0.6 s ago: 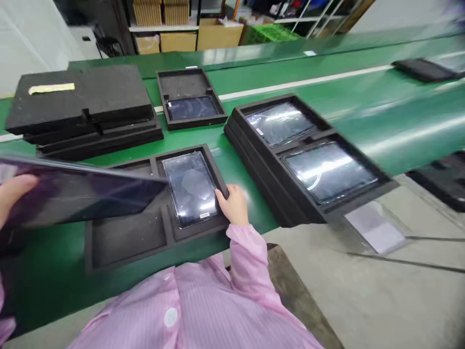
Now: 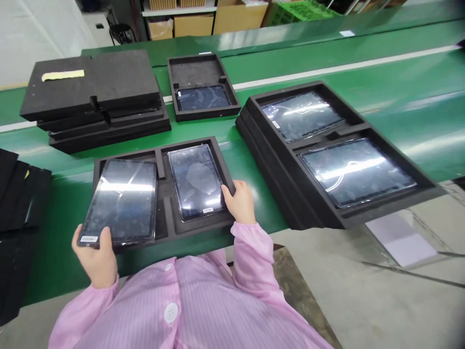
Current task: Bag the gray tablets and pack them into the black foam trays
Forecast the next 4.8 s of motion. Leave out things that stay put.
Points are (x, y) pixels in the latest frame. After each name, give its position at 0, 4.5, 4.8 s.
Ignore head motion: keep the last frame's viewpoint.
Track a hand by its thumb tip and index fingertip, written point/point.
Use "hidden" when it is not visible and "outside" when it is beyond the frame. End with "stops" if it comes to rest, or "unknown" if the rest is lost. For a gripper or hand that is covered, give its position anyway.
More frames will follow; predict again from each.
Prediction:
right hand: (224, 186)/(226, 184) outside unknown

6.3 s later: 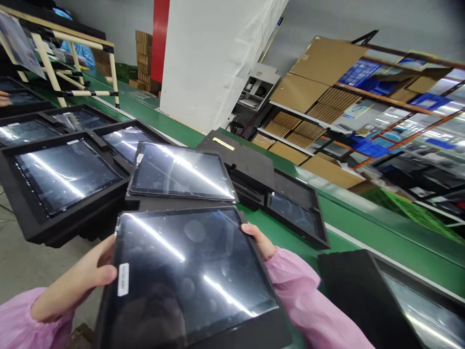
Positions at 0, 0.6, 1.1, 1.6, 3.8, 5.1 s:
black foam tray: (185, 206) (207, 246) (233, 262) (242, 269) (236, 263) (236, 263)
gray tablet in clear film: (190, 271) (218, 295) (266, 284) (273, 284) (270, 281) (270, 281)
gray tablet in clear film: (183, 172) (200, 218) (204, 239) (210, 247) (218, 241) (218, 241)
left hand: (114, 264)/(138, 229) (183, 303)/(178, 283) (264, 345)/(253, 333) (239, 318)/(243, 337) (177, 259)/(178, 226) (250, 322)/(255, 312)
right hand: (231, 225)/(223, 221) (238, 249)/(234, 247) (236, 216)/(240, 224) (252, 225)/(254, 234) (273, 211)/(272, 203) (335, 303)/(336, 298)

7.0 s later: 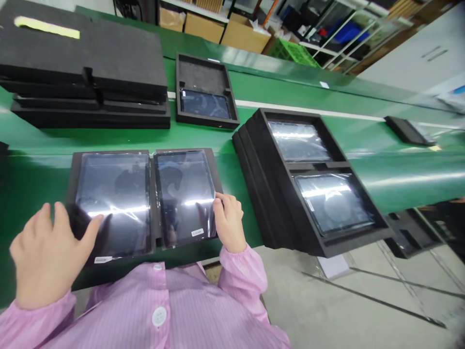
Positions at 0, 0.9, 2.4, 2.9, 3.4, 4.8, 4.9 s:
gray tablet in clear film: (187, 197) (174, 192) hidden (122, 185) (123, 188) (138, 188) (150, 193)
gray tablet in clear film: (113, 206) (102, 212) hidden (88, 193) (92, 197) (105, 193) (117, 198)
left hand: (112, 221)/(88, 205) (80, 221)/(85, 200) unknown
right hand: (213, 199)/(213, 195) (203, 201)/(206, 186) unknown

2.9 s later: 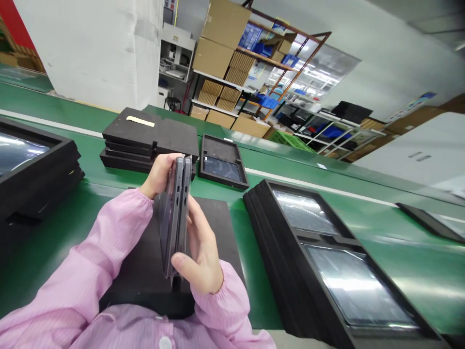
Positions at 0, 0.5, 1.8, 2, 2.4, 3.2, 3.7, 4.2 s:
gray tablet in clear film: (185, 215) (184, 217) (198, 219) (203, 223) (203, 227) (191, 194) (196, 193) (197, 201)
gray tablet in clear film: (171, 215) (171, 218) (181, 217) (185, 221) (190, 224) (179, 197) (183, 196) (184, 203)
left hand: (174, 152)/(175, 174) (175, 155)/(176, 176) (184, 156)/(184, 177) (189, 160)/(192, 178) (176, 174)/(179, 186) (171, 143)/(172, 152) (179, 146)/(178, 154) (181, 151)/(189, 159)
right hand: (168, 262)/(182, 192) (161, 262)/(182, 195) (194, 241)/(194, 197) (192, 242)/(200, 195) (191, 234)/(200, 192) (197, 246)/(190, 203) (203, 234)/(191, 208) (196, 243)/(190, 217)

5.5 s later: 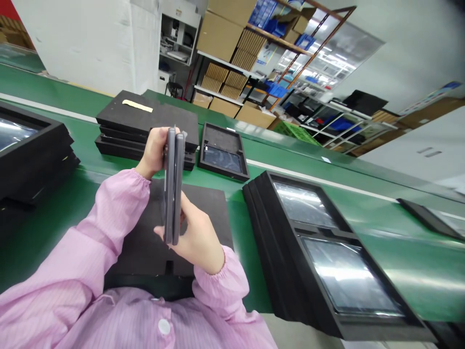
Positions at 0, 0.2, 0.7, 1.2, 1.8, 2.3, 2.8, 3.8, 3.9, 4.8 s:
gray tablet in clear film: (178, 187) (175, 191) (186, 195) (191, 197) (201, 205) (169, 176) (171, 172) (175, 193) (171, 194) (166, 193)
gray tablet in clear film: (169, 186) (166, 189) (174, 193) (178, 196) (187, 201) (160, 177) (161, 173) (165, 192) (161, 193) (157, 192)
left hand: (153, 125)/(173, 150) (154, 127)/(175, 152) (172, 133)/(177, 157) (178, 137)/(179, 160) (175, 153)/(172, 145) unknown
right hand: (159, 231)/(167, 187) (157, 239)/(164, 191) (152, 260)/(166, 209) (161, 261)/(171, 213) (179, 223)/(184, 186) (149, 244)/(151, 201) (146, 249)/(151, 203) (173, 172)/(189, 123) (169, 177)/(184, 124) (162, 183)/(179, 127)

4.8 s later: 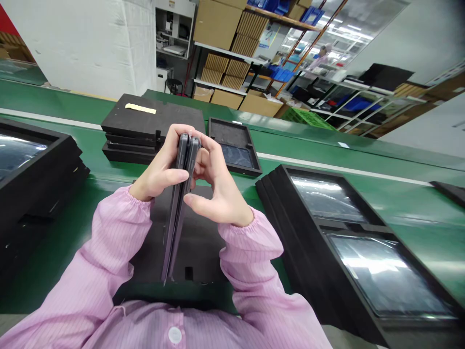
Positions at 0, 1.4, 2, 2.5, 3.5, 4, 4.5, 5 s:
gray tablet in clear film: (184, 206) (190, 207) (191, 207) (193, 208) (194, 206) (196, 209) (194, 211) (169, 205)
gray tablet in clear film: (174, 206) (179, 207) (180, 209) (182, 209) (183, 208) (184, 210) (183, 211) (154, 208)
left hand: (190, 177)/(194, 140) (189, 209)/(207, 137) (188, 210)/(206, 139) (190, 211)/(208, 141) (193, 208)/(209, 140) (195, 213)/(211, 144) (202, 172)/(210, 146) (166, 169)/(187, 145)
right hand: (178, 194)/(191, 132) (190, 190)/(197, 133) (188, 190)/(196, 134) (193, 184)/(201, 140) (193, 189)/(199, 137) (196, 183)/(201, 141) (201, 172)/(208, 147) (180, 195)/(169, 200)

